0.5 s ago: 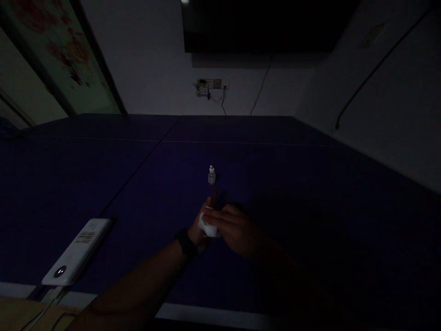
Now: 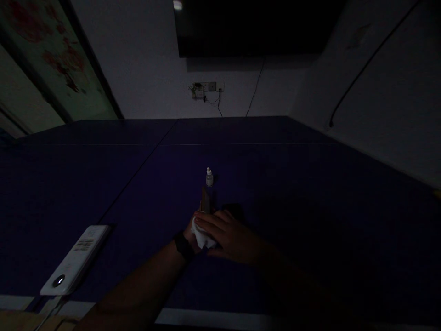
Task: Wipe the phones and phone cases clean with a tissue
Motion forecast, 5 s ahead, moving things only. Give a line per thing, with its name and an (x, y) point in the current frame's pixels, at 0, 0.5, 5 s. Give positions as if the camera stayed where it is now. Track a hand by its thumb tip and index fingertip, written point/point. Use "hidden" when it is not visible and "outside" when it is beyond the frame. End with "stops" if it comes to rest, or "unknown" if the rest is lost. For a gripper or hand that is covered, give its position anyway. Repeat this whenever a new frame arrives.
white tissue: (202, 235) (230, 208) (223, 234)
right hand: (206, 253)/(194, 223) (212, 234)/(214, 199) (228, 230)/(213, 213)

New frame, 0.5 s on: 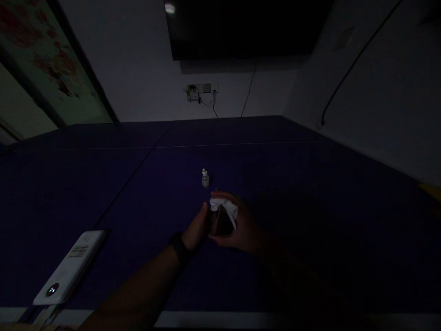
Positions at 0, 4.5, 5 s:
white tissue: (226, 208) (218, 234) (218, 226)
right hand: (209, 235)/(210, 200) (223, 229)/(207, 213) (219, 232)/(204, 214)

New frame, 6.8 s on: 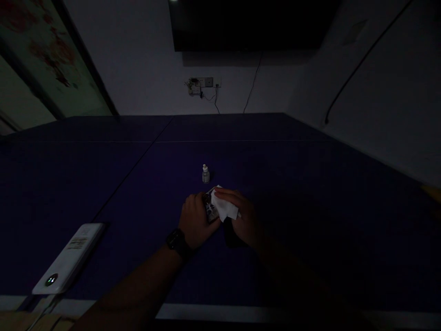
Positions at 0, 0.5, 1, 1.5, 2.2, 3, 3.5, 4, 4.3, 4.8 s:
white tissue: (225, 205) (237, 195) (232, 192) (238, 209) (230, 213) (224, 206) (224, 203) (221, 215) (220, 212) (225, 203)
patterned phone case: (210, 208) (219, 210) (215, 223) (206, 214) (207, 211) (216, 220) stops
left hand: (224, 217)/(210, 197) (224, 213)/(216, 211) (213, 211)/(216, 207) (196, 191)/(209, 192) (197, 188)/(210, 192) (207, 192)/(218, 194) stops
right hand: (225, 205)/(215, 195) (230, 194)/(223, 188) (229, 193)/(222, 185) (238, 206)/(228, 208) (230, 214)/(223, 207) (229, 210)/(216, 197) (226, 213)/(215, 200) (224, 219)/(212, 204) (224, 216)/(213, 202) (226, 211)/(216, 198)

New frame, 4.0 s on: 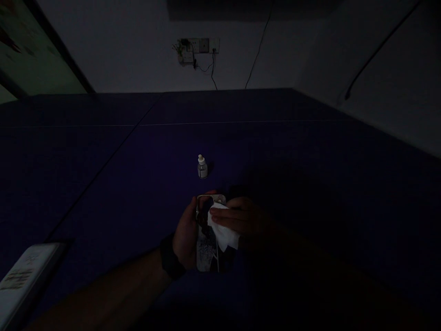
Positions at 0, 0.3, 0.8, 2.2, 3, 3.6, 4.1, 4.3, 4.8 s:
white tissue: (223, 228) (222, 222) (229, 211) (223, 217) (228, 221) (222, 222) (231, 215) (223, 218) (229, 218)
right hand: (228, 234)/(211, 212) (227, 228)/(213, 208) (230, 222)/(216, 203) (230, 223)/(214, 205) (229, 231)/(215, 212) (230, 226)/(213, 210) stops

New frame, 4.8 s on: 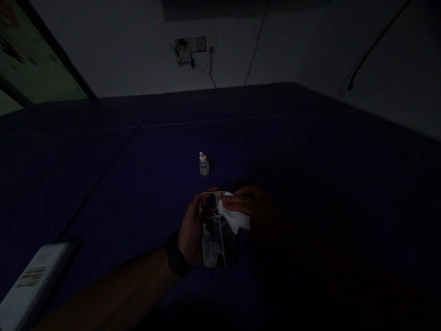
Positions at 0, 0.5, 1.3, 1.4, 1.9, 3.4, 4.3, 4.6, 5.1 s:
white tissue: (234, 214) (228, 209) (230, 219) (227, 227) (236, 228) (232, 228) (237, 240) (236, 239) (232, 234)
patterned phone case: (218, 230) (218, 230) (216, 228) (215, 229) (216, 227) (210, 218) stops
left hand: (201, 193)/(214, 192) (202, 193)/(215, 192) (199, 192)/(211, 190) (200, 192)/(212, 190) (199, 192)/(212, 191) (192, 186)/(207, 182) stops
right hand: (234, 222)/(219, 205) (235, 217)/(219, 200) (234, 230)/(219, 212) (234, 234)/(217, 215) (235, 238)/(220, 221) (234, 238)/(219, 221) (240, 250)/(220, 235) (238, 249)/(220, 231) (237, 246)/(220, 227)

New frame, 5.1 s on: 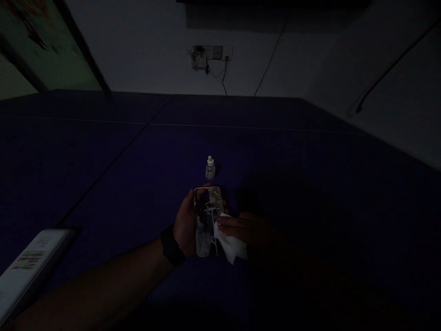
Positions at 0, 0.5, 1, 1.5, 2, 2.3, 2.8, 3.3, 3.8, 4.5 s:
white tissue: (230, 240) (233, 249) (239, 242) (235, 249) (229, 259) (226, 258) (237, 255) (239, 244) (218, 236) (218, 238)
patterned phone case: (209, 222) (209, 222) (209, 222) (210, 222) (210, 222) (210, 221) (210, 221) (212, 224) (220, 240) (218, 238)
left hand: (197, 188)/(212, 186) (196, 188)/(212, 186) (194, 188)/(211, 186) (195, 188)/(211, 185) (196, 188)/(212, 185) (196, 188)/(212, 186) (196, 188)/(212, 186) (199, 189)/(214, 189) (210, 200)/(222, 201) (206, 199)/(220, 199)
right hand: (234, 253)/(219, 232) (238, 262)/(219, 240) (241, 258)/(226, 236) (239, 263)/(221, 245) (237, 274)/(217, 250) (236, 267)/(217, 247) (241, 279)/(222, 252) (240, 255)/(226, 236) (221, 247)/(207, 223) (223, 249)/(209, 226)

